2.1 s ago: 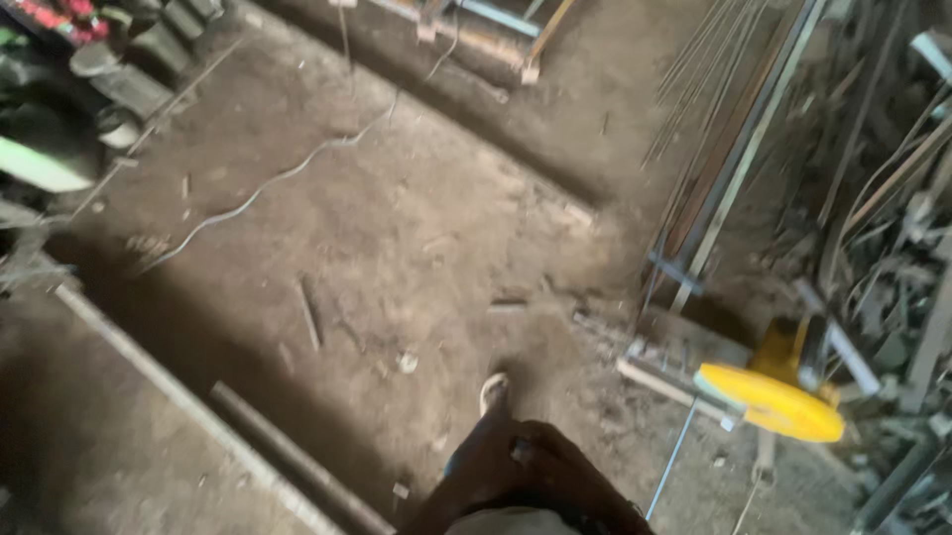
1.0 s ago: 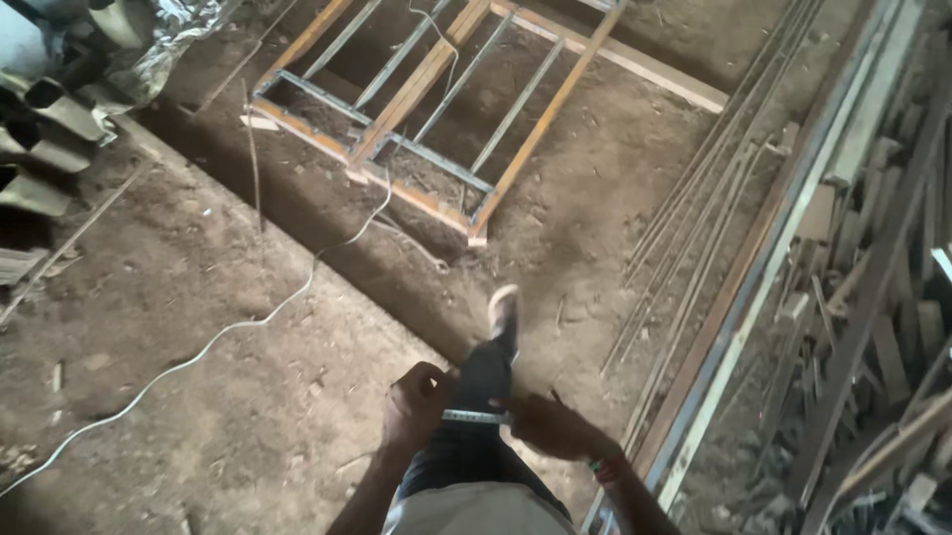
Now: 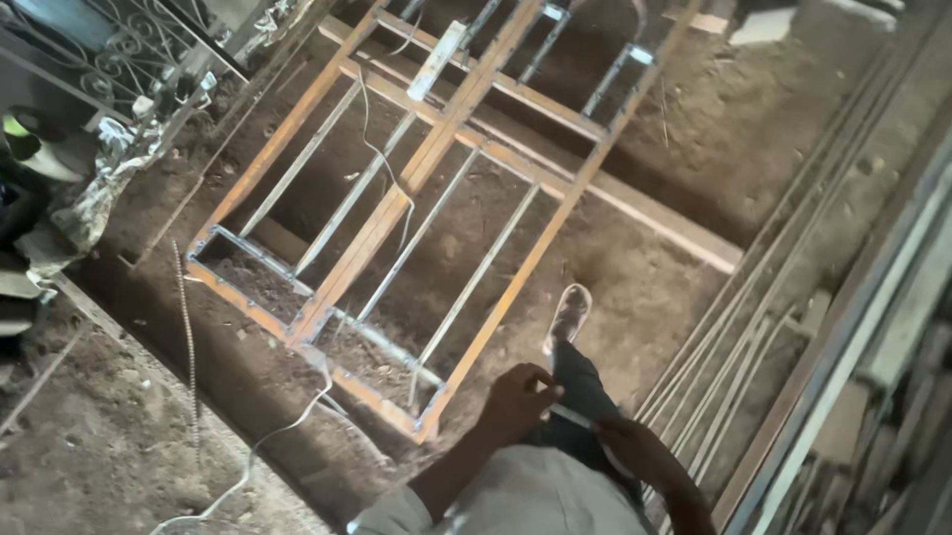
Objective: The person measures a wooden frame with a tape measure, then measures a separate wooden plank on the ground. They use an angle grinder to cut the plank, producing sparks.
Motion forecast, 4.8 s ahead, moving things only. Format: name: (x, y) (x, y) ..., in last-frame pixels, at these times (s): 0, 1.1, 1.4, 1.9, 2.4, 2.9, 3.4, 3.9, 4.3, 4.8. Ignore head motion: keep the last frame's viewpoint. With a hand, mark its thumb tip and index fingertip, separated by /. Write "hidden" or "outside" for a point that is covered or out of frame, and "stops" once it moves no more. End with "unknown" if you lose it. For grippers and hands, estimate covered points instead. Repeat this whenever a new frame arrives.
blue and white tape measure: (598, 429) outside outside (587, 64) (582, 107) (573, 112) (564, 107) (563, 110) (553, 103) (544, 106)
left hand: (556, 398)/(544, 390) outside outside (527, 75)/(524, 85) (484, 92)/(482, 94) (498, 88)/(496, 85) (502, 86)/(504, 85) (497, 94)/(499, 89) stops
right hand: (601, 434)/(600, 434) (604, 30)/(593, 19) outside (572, 59)/(572, 69) (570, 103)/(572, 110) (560, 106)/(561, 114) (553, 107)/(554, 113) (553, 111)/(554, 119) (541, 100)/(545, 110) (535, 105)/(538, 113)

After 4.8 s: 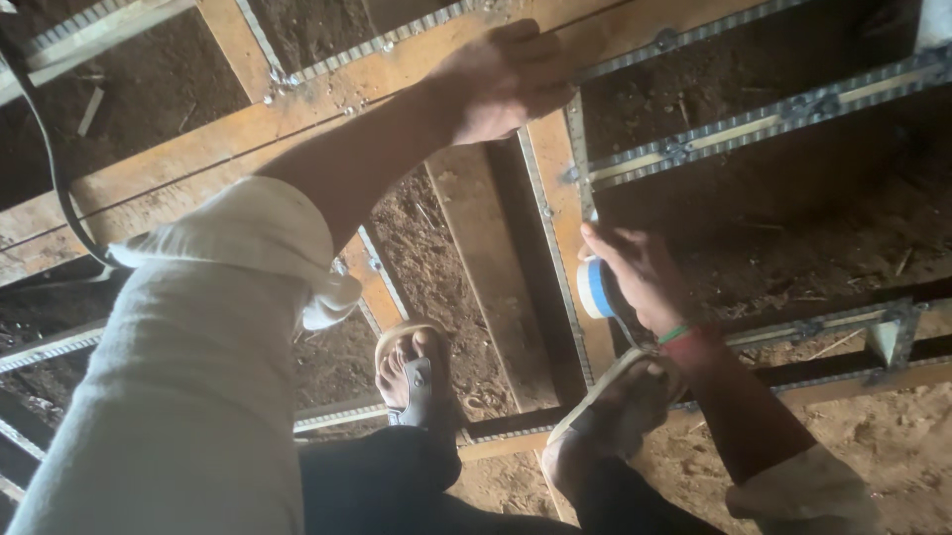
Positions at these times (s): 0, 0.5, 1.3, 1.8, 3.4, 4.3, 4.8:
left hand: (534, 108)/(564, 91) (538, 108)/(560, 90) (539, 114)/(564, 93) (535, 112)/(557, 90) (562, 74)/(565, 72) unknown
right hand: (593, 235)/(583, 252) (592, 251)/(577, 224) (590, 249)/(580, 223) (590, 235)/(581, 238) stops

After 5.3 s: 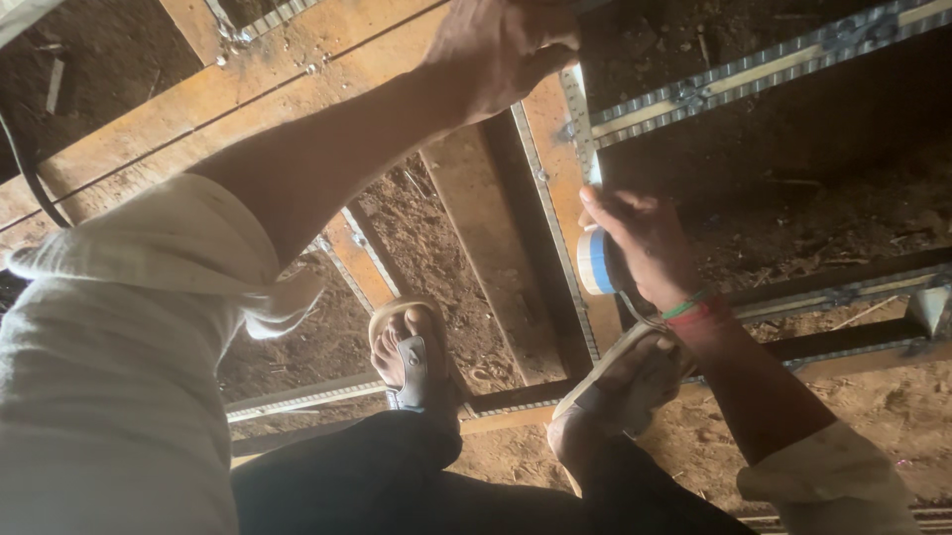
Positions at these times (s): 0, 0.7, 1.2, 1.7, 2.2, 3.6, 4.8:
left hand: (580, 59)/(571, 53) (572, 62)/(568, 50) (574, 63)/(571, 51) (574, 59)/(569, 39) (564, 63)/(565, 56) (587, 100)/(572, 89) (584, 105)/(572, 91)

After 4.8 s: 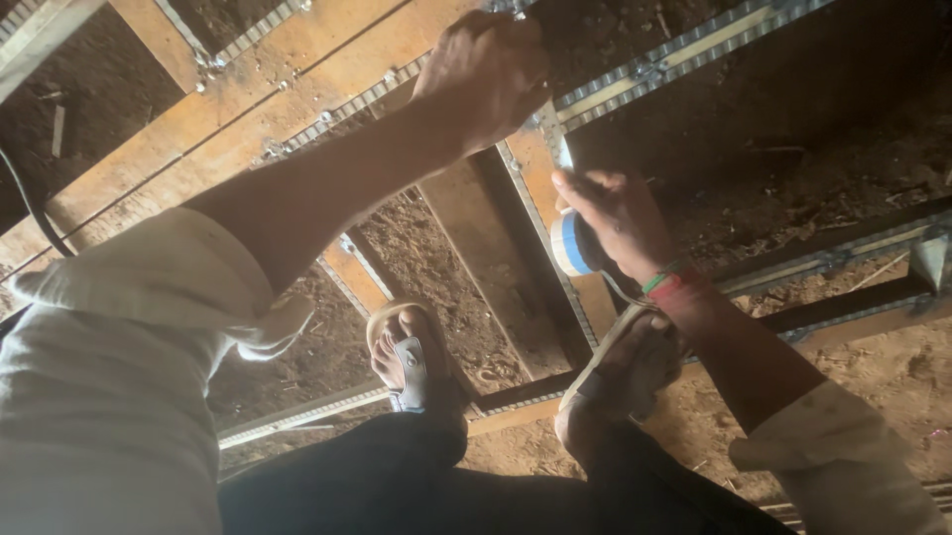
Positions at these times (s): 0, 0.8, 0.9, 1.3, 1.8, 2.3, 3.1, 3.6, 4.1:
blue and white tape measure: (574, 244) (571, 244) (572, 241) (583, 238) (880, 114) (932, 95) outside outside outside
left hand: (548, 92)/(536, 81) (550, 71)/(538, 78) (544, 72)/(541, 79) (550, 74)/(560, 51) (595, 98)/(618, 50) (604, 162)/(631, 90) (597, 163)/(618, 100) (605, 162)/(627, 99) (596, 168)/(617, 104)
right hand: (561, 177)/(563, 208) (564, 178)/(565, 208) (563, 181)/(562, 204) (566, 178)/(564, 191) (890, 31)/(865, 71) outside/(909, 51) outside/(939, 41) outside/(944, 37) outside/(934, 42)

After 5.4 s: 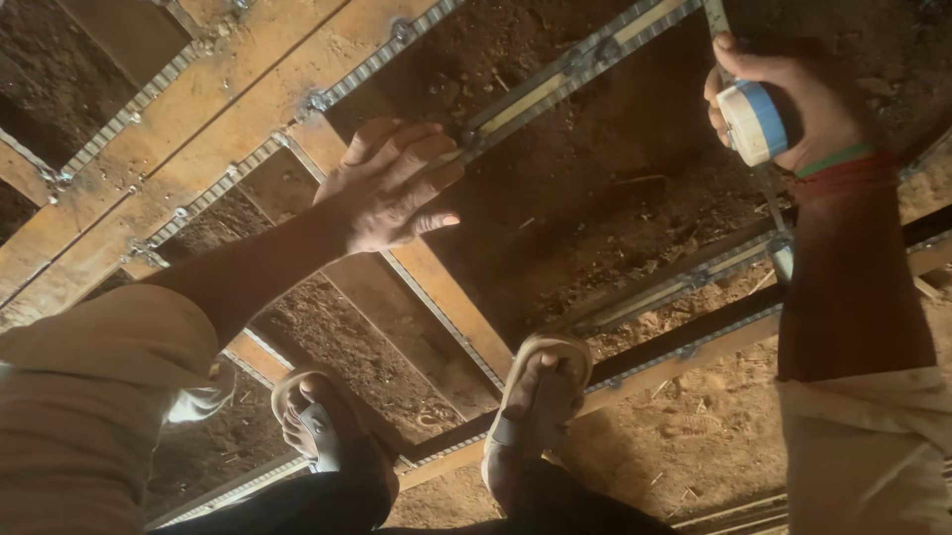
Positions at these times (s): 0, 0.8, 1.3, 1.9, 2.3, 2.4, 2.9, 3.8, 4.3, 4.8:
blue and white tape measure: (754, 122) (754, 122) (762, 184) outside outside outside (650, 516) (647, 511) (624, 471) (617, 461)
left hand: (455, 223)/(460, 168) (455, 221)/(456, 170) (450, 218)/(451, 170) (478, 333)/(468, 299) (485, 322)/(453, 290) (482, 322)/(450, 292) (501, 306)/(470, 277) (509, 330)/(474, 288) (532, 336)/(530, 319) (519, 373)/(544, 360)
right hand: (731, 54)/(715, 93) (728, 42)/(717, 88) (756, 104)/(739, 141) (699, 413)/(687, 423) outside outside (638, 466)/(634, 466) (636, 462)/(629, 458) (611, 430)/(605, 424) (599, 423)/(596, 421)

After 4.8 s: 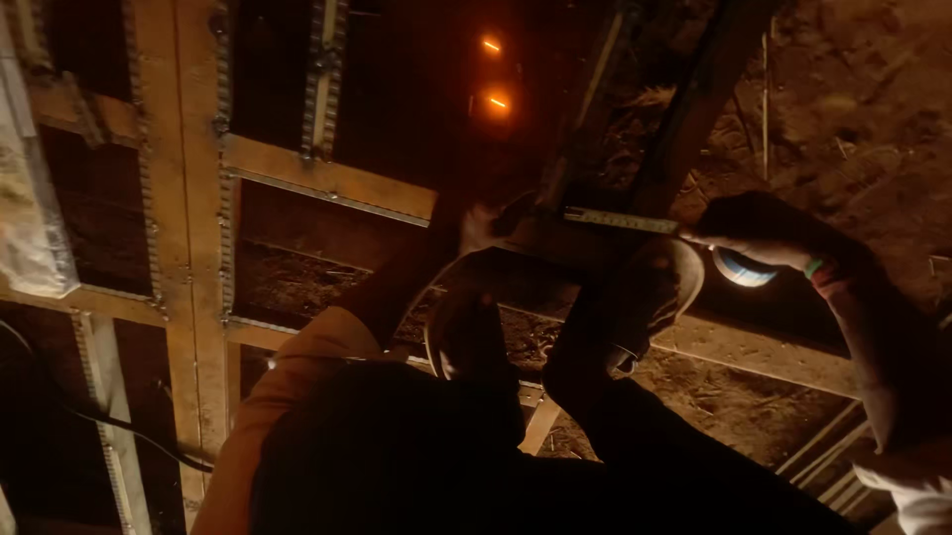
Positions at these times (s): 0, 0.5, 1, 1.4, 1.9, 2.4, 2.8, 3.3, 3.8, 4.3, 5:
blue and white tape measure: (744, 265) (748, 265) (730, 280) (694, 285) (682, 292) stops
left hand: (536, 231)/(546, 202) (561, 233)/(572, 212) (556, 221)/(563, 207) (569, 224)/(556, 211) (571, 222)/(566, 213) (571, 222)/(569, 214) (571, 222)/(573, 211) (570, 223)/(579, 206) (575, 221)/(591, 197) (566, 222)/(586, 203) (567, 220)/(586, 203)
right hand: (690, 238)/(697, 242) (686, 236)/(695, 244) (676, 246)/(678, 255) (659, 248)/(650, 254) (648, 239)/(655, 248) (658, 250)/(658, 247) (659, 248)/(654, 239) (632, 239)/(652, 249) stops

